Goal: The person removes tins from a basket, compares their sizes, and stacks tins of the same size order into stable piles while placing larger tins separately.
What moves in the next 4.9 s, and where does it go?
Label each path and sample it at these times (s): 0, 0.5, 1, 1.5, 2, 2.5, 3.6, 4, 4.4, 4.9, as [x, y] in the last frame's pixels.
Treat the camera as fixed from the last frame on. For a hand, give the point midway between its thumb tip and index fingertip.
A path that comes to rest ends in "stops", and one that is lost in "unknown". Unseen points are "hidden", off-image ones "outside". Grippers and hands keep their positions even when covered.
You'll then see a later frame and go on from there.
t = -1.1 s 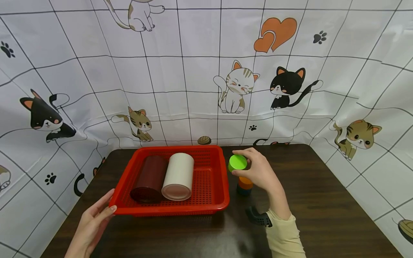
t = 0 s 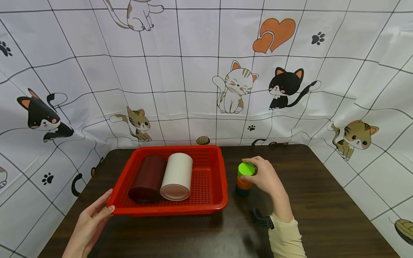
right hand: [239, 168] [240, 170] [240, 171] [240, 171] [243, 168] [234, 158] [198, 145] [180, 153] [177, 168] [168, 182]

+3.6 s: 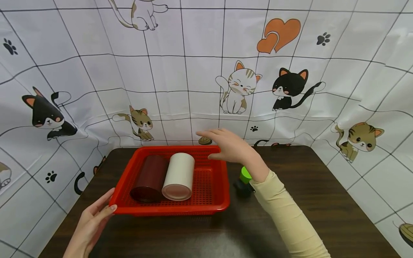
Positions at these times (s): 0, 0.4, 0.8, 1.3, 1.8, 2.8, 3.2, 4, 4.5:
large white tin: [179, 176] [179, 176] [179, 176] [179, 176] [179, 179] [179, 179] [176, 174] [183, 162] [195, 159]
right hand: [200, 146] [183, 153] [180, 168] [171, 181] [173, 189] [171, 185] [167, 177] [175, 156] [191, 145]

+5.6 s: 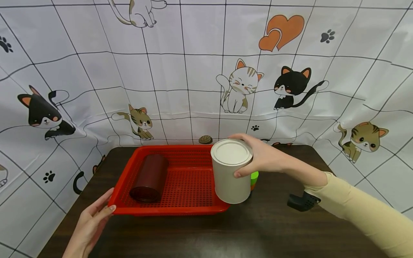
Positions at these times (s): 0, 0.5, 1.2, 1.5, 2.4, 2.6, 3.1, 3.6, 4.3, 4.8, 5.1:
large white tin: [232, 171] [260, 173] [287, 171] [287, 172] [282, 176] [281, 177] [280, 180] stops
right hand: [228, 155] [257, 157] [284, 156] [285, 157] [281, 166] stops

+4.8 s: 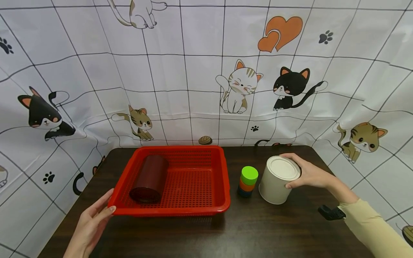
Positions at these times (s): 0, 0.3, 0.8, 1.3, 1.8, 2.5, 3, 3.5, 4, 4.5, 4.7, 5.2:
right hand: [280, 169] [280, 168] [268, 157] [236, 142] [206, 137] [167, 149] [148, 166] [139, 183] [141, 193] stops

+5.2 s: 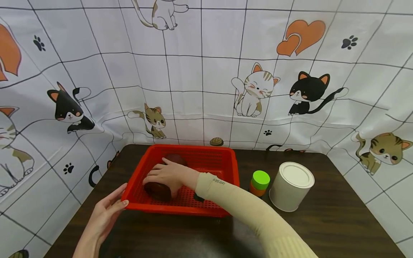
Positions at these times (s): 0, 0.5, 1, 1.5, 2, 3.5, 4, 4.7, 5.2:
large dark red tin: [163, 180] [164, 180] [165, 181] [165, 181] [166, 176] [186, 165] [194, 168] [216, 180] [236, 188]
right hand: [155, 191] [155, 192] [156, 192] [155, 189] [158, 175] [182, 155] [192, 159] [213, 168] [235, 173]

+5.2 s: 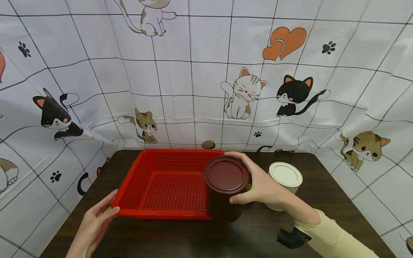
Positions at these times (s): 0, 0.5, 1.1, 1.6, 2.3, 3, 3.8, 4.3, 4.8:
large dark red tin: [226, 188] [248, 194] [270, 192] [299, 178] [331, 155] [337, 153] [330, 171] [323, 181] [319, 184]
right hand: [225, 174] [247, 180] [273, 177] [305, 162] [339, 143] [346, 141] [336, 159] [330, 167] [325, 171]

